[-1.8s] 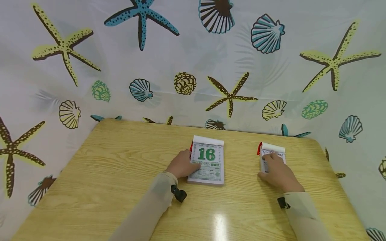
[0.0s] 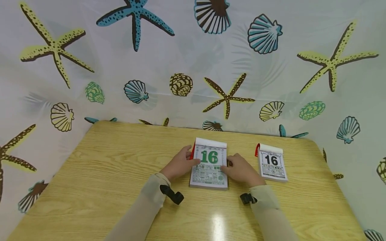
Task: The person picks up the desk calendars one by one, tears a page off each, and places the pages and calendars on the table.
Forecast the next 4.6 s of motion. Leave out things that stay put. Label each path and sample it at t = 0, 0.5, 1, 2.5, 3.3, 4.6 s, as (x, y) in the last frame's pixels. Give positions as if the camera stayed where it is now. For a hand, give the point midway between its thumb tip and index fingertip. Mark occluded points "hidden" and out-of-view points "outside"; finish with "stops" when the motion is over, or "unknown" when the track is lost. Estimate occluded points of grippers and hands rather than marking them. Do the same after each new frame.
large tear-off calendar: (209, 164) (209, 165) (209, 167) (208, 160) (218, 156) (215, 152)
left hand: (185, 149) (183, 149) (186, 146) (185, 137) (191, 144) (192, 143)
right hand: (209, 162) (208, 157) (211, 157) (211, 140) (219, 135) (220, 131)

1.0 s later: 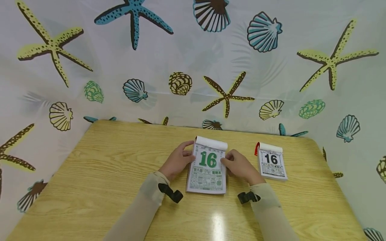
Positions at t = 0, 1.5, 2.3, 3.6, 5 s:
large tear-off calendar: (208, 166) (208, 159) (217, 155) (214, 151) (221, 149)
left hand: (185, 145) (184, 136) (190, 144) (191, 142) (198, 149)
right hand: (211, 156) (211, 139) (218, 134) (219, 130) (216, 134)

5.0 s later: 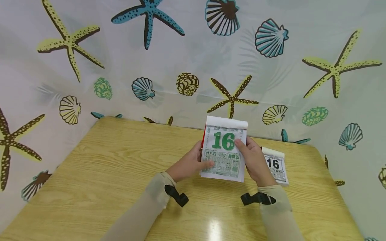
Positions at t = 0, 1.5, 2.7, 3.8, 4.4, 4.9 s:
large tear-off calendar: (224, 149) (218, 151) (214, 151) (218, 154) (219, 151) (217, 143)
left hand: (202, 149) (195, 139) (194, 143) (195, 144) (196, 146) (193, 138)
right hand: (220, 135) (219, 136) (201, 153) (219, 136) (220, 134) (216, 138)

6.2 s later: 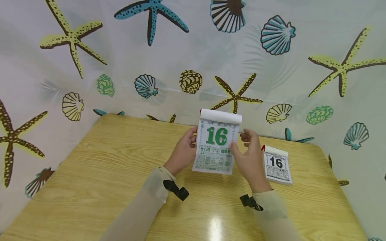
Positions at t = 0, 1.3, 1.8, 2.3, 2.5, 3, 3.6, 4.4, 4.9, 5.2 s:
green 16 calendar page: hidden (226, 144) (224, 144) (220, 140) (220, 141) (221, 139) (224, 138) (236, 141) stops
left hand: (194, 134) (200, 145) (202, 144) (198, 140) (197, 140) (197, 141) (197, 142) (200, 143) (202, 143) (203, 144)
right hand: (220, 136) (202, 148) (208, 147) (206, 147) (203, 148) (198, 148) (196, 145) (203, 135) stops

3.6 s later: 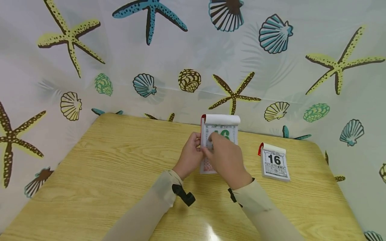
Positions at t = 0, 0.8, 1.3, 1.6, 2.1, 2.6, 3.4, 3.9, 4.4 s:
green 16 calendar page: (223, 137) (235, 139) (234, 138) (235, 138) (231, 140) (228, 139) (221, 151) (223, 140) (226, 155)
left hand: (196, 141) (199, 142) (201, 141) (202, 142) (203, 143) (204, 142) (201, 140) stops
right hand: (196, 143) (202, 134) (202, 129) (203, 131) (206, 131) (209, 130) (201, 135) (206, 131) (206, 135)

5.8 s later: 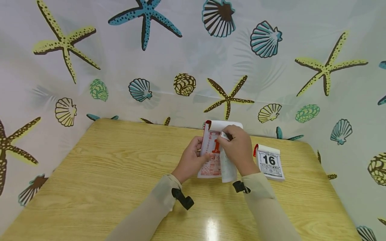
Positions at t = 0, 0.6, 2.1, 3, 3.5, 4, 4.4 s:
green 16 calendar page: (227, 157) (225, 157) (228, 154) (221, 144) (218, 150) (224, 147) (221, 146)

